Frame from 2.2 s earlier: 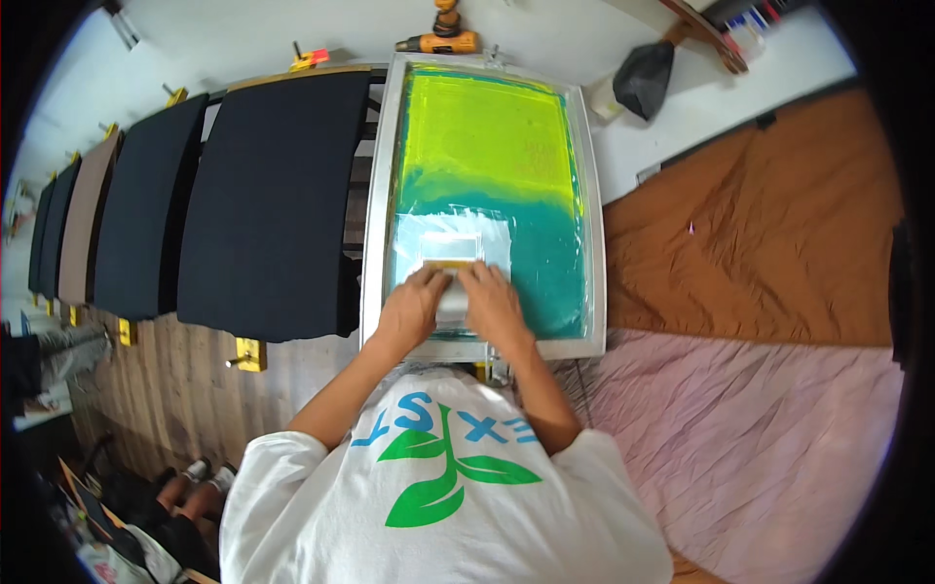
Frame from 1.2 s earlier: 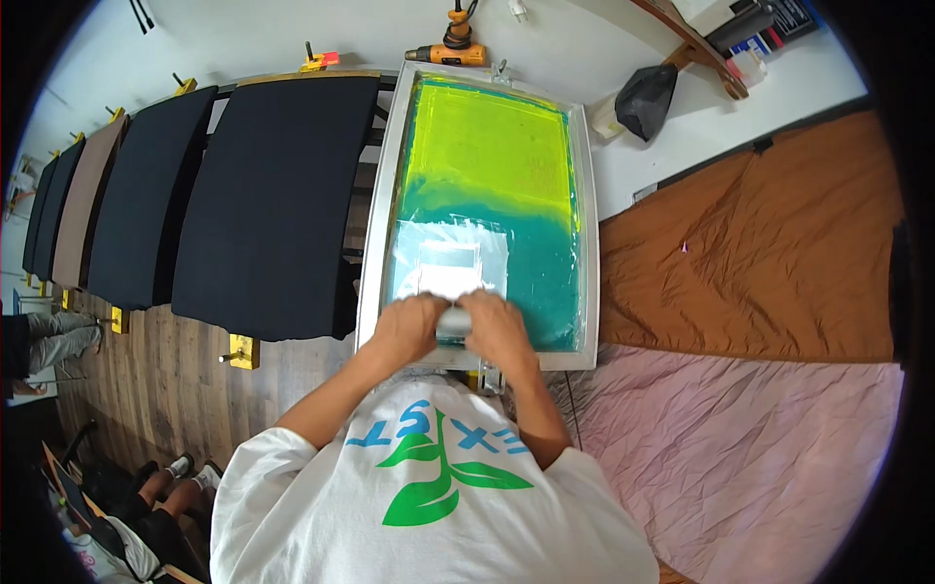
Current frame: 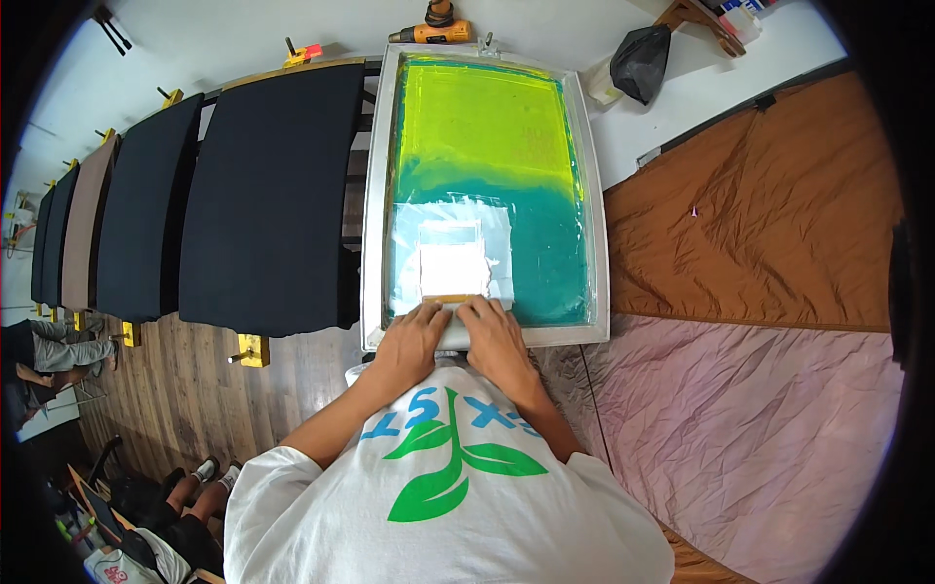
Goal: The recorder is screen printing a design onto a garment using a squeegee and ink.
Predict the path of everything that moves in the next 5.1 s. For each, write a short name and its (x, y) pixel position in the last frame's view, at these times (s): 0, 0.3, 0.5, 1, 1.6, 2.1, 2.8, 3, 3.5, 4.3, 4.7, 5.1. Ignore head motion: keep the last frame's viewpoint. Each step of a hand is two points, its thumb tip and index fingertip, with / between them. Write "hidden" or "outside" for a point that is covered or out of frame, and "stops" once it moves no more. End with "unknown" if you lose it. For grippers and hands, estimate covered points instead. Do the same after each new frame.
small metal-handled squeegee: (453, 324) (453, 271) (451, 231) (455, 239) (457, 307) (449, 259) (452, 224) (455, 217) (457, 309) (452, 319) (449, 238) (456, 314)
left hand: (426, 335)/(445, 307) (429, 281)/(444, 262) (422, 236)/(439, 224) (426, 245)/(444, 231) (428, 312)/(446, 295) (424, 264)/(446, 246) (433, 230)/(442, 220) (433, 223)/(440, 214) (431, 313)/(449, 293) (428, 329)/(448, 305) (426, 244)/(441, 232) (428, 323)/(446, 300)
right hand: (477, 331)/(464, 312) (479, 275)/(468, 263) (472, 238)/(462, 226) (475, 251)/(464, 237) (481, 315)/(468, 294) (472, 266)/(463, 250) (474, 240)/(464, 230) (475, 234)/(465, 223) (474, 311)/(467, 296) (473, 318)/(461, 304) (471, 244)/(462, 232) (478, 322)/(465, 303)

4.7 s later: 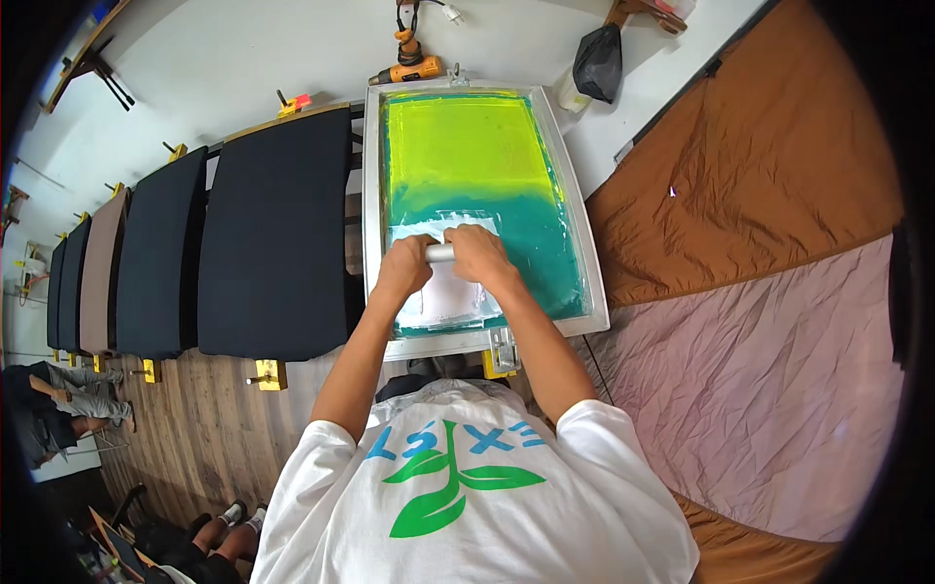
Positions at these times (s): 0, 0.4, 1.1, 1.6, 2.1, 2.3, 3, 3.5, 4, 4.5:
small metal-handled squeegee: (440, 253) (455, 320) (433, 238) (443, 243) (450, 266) (455, 274) (447, 241) (456, 314) (455, 331) (436, 241)
left hand: (419, 260)/(433, 248) (430, 332)/(444, 308) (413, 248)/(424, 241) (422, 253)/(430, 244) (428, 273)/(434, 263) (432, 281)/(435, 272) (428, 258)/(435, 250) (429, 319)/(449, 299) (433, 340)/(450, 317) (419, 251)/(429, 241)
right hand: (461, 255)/(451, 246) (476, 326)/(462, 309) (457, 249)/(449, 239) (463, 257)/(456, 245) (472, 278)/(460, 267) (476, 285)/(464, 273) (472, 255)/(463, 247) (478, 315)/(467, 303) (479, 334)/(463, 317) (460, 251)/(451, 243)

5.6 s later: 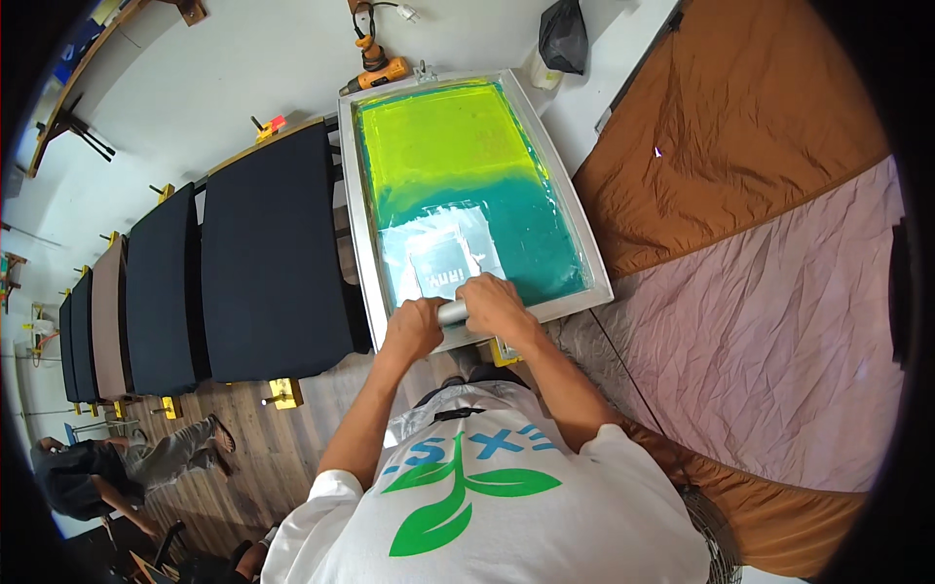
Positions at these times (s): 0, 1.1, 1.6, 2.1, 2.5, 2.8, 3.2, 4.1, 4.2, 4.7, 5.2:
small metal-handled squeegee: (451, 311) (434, 251) (441, 266) (453, 293) (456, 309) (454, 316) (457, 318) (450, 308) stops
left hand: (433, 323)/(443, 304) (417, 263)/(428, 248) (423, 274)/(436, 260) (432, 305)/(445, 288) (434, 325)/(447, 298) (438, 346)/(445, 309) (434, 352)/(443, 311) (430, 333)/(437, 299) stops
right hand: (478, 312)/(467, 303) (461, 255)/(446, 246) (465, 268)/(448, 257) (477, 299)/(459, 285) (479, 313)/(464, 295) (484, 336)/(462, 306) (480, 346)/(464, 310) (507, 355)/(518, 361) (507, 355)/(517, 361) (508, 358)/(520, 356) (508, 350)/(526, 357)

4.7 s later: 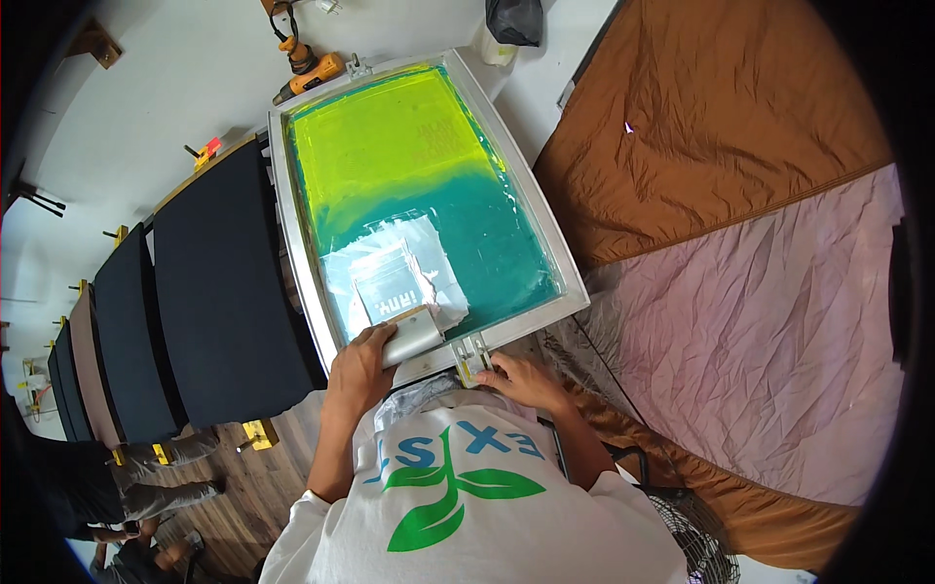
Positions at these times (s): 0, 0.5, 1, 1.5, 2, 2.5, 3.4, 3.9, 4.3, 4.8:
small metal-handled squeegee: (408, 336) (409, 339) (410, 339) (410, 338) (410, 339) (409, 339) (409, 337) (403, 339) (408, 340) (392, 295)
left hand: (392, 364)/(392, 329) (393, 369)/(391, 330) (398, 365)/(392, 329) (396, 368)/(392, 331) (394, 368)/(391, 330) (392, 368)/(391, 329) (400, 364)/(392, 327) (395, 364)/(395, 326) (390, 359)/(397, 328) (375, 315)/(385, 284)
right hand: (477, 378)/(492, 370) (477, 371)/(498, 374) (476, 370)/(501, 373) (475, 370)/(499, 373) (474, 370)/(499, 373) (474, 369)/(492, 373) (476, 367)/(495, 373) (428, 360)/(416, 328) (431, 335)/(414, 323) (419, 293)/(402, 282)

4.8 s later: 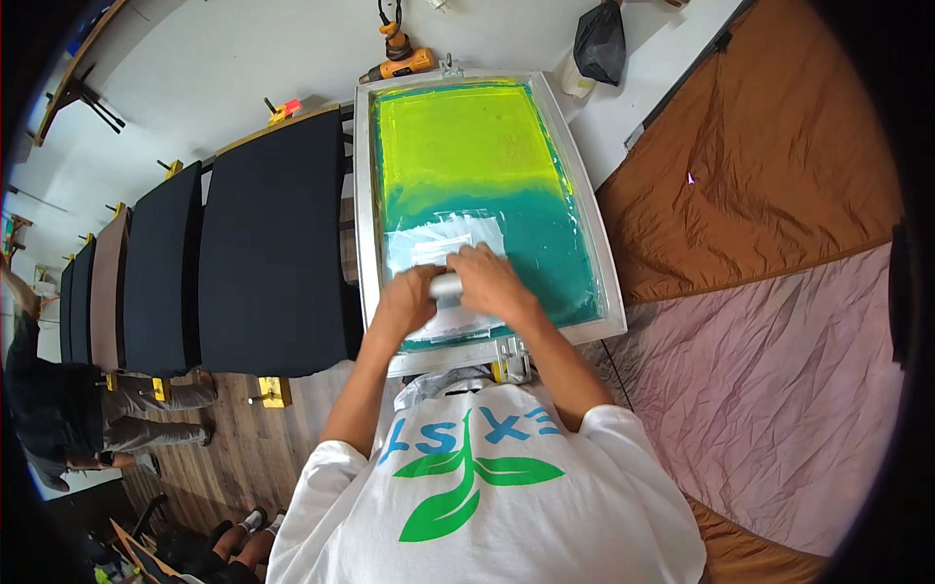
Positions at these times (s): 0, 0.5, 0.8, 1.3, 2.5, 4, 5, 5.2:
small metal-handled squeegee: (446, 285) (449, 306) (450, 303) (445, 286) (448, 304) (454, 269) (455, 274) (458, 302)
left hand: (425, 300)/(441, 272) (425, 321)/(443, 292) (428, 324)/(444, 291) (425, 304)/(439, 277) (426, 320)/(442, 289) (430, 285)/(445, 265) (430, 281)/(445, 266) (435, 315)/(451, 289)
right hand: (472, 288)/(458, 275) (475, 305)/(458, 290) (476, 313)/(458, 291) (472, 286)/(454, 273) (471, 308)/(453, 290) (476, 275)/(461, 262) (474, 276)/(460, 259) (479, 308)/(463, 288)

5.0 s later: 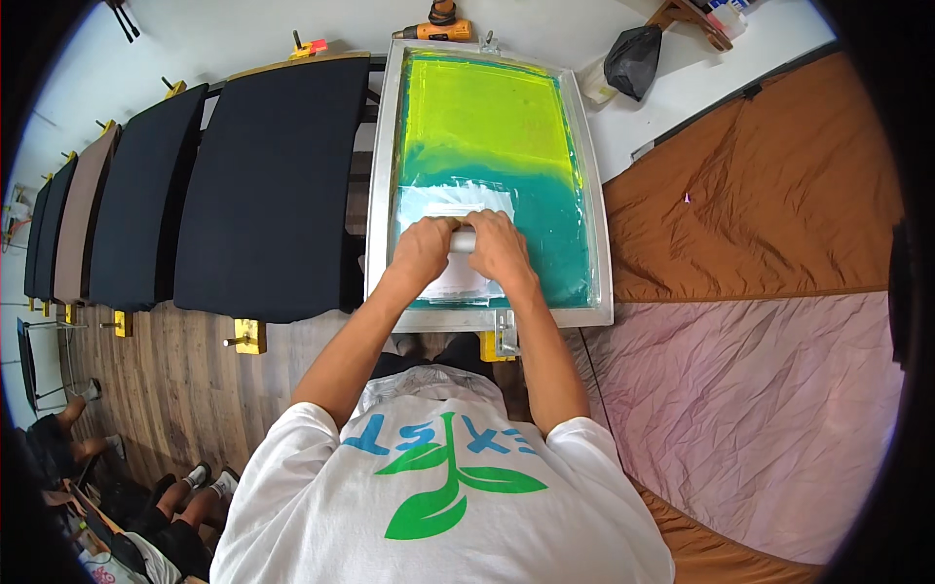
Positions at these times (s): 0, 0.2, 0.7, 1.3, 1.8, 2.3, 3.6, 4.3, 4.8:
small metal-handled squeegee: (462, 239) (462, 267) (460, 261) (454, 312) (450, 260) (451, 248) (451, 274) (453, 277) (455, 283)
left hand: (436, 242)/(453, 230) (437, 276)/(457, 253) (434, 268)/(451, 254) (429, 328)/(450, 296) (423, 274)/(446, 243) (423, 264)/(448, 232) (424, 289)/(450, 252) (423, 300)/(449, 261) (425, 309)/(451, 268)
right hand: (481, 245)/(469, 226) (481, 277)/(469, 254) (483, 267)/(469, 252) (473, 321)/(464, 301) (473, 277)/(458, 244) (471, 260)/(457, 234) (476, 281)/(459, 255) (475, 291)/(459, 264) (478, 298)/(460, 270)

